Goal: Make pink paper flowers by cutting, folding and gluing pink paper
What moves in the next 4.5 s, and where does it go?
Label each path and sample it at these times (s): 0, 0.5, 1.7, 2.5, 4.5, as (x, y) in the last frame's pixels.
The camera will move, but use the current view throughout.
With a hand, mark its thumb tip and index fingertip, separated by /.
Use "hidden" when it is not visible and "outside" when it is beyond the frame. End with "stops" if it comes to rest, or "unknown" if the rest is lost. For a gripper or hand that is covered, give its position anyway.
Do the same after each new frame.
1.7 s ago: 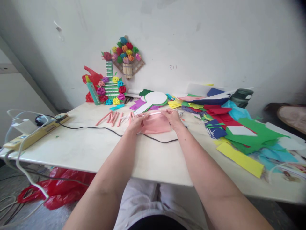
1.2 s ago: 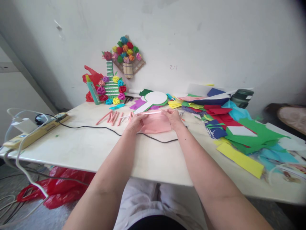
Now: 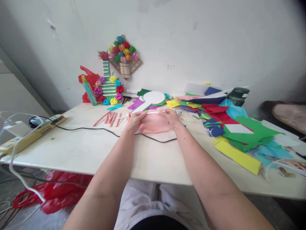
right hand: (160, 112)/(160, 113) (159, 113)/(159, 112) (157, 115)/(157, 114) (156, 117)/(154, 115) (157, 115)/(156, 114)

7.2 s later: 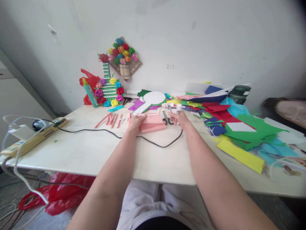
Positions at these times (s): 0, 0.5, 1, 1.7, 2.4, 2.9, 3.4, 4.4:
white hot glue gun: (175, 107) (170, 110) (168, 110) (169, 110) (167, 110) (169, 110) (172, 110) (173, 110)
right hand: (168, 113)/(170, 116) (164, 115)/(167, 122) (162, 117)/(165, 121) (163, 116)/(168, 121) (161, 117)/(166, 121) (164, 115)/(169, 120) stops

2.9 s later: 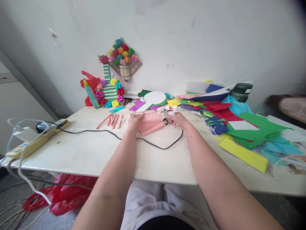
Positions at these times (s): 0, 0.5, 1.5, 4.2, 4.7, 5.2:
white hot glue gun: (170, 110) (172, 110) (174, 109) (164, 111) (164, 111) hidden
right hand: (165, 115)/(170, 120) (166, 114)/(170, 119) (166, 114)/(170, 118) (158, 117)/(163, 121) (158, 118)/(161, 121) unknown

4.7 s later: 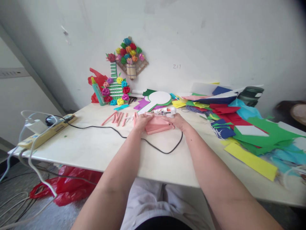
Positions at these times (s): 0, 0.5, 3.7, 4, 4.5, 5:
white hot glue gun: (169, 111) hidden (169, 111) (176, 107) (179, 105) (179, 110)

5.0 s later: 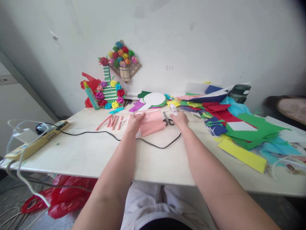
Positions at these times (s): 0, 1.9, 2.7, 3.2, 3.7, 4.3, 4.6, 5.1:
pink paper sheet: (151, 119) (154, 120) (154, 120) (153, 120) (155, 122) stops
left hand: (145, 114)/(144, 115) (149, 116)/(148, 116) (149, 116)/(148, 117) (147, 115)/(145, 118) (151, 117)/(149, 119) (153, 119)/(150, 122) (152, 119)/(153, 118) (152, 118)/(153, 117)
right hand: (171, 115)/(173, 114) (158, 118)/(156, 113) (158, 118)/(157, 114) (163, 114)/(166, 118) (161, 112)/(160, 115) (156, 119)/(158, 120) (155, 118)/(157, 120) (154, 118)/(154, 118)

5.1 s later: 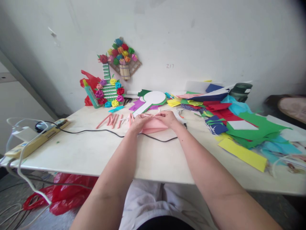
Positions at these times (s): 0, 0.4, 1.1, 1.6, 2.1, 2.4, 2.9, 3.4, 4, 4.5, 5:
left hand: (152, 117)/(153, 116) (147, 115)/(150, 114) (149, 117)/(149, 118) (146, 117)/(146, 116) (149, 115)/(147, 115) (151, 117)/(150, 118) (153, 119)/(153, 119) (151, 117)/(151, 117) (150, 116)/(149, 116) (154, 119)/(152, 119) (153, 119)/(152, 118)

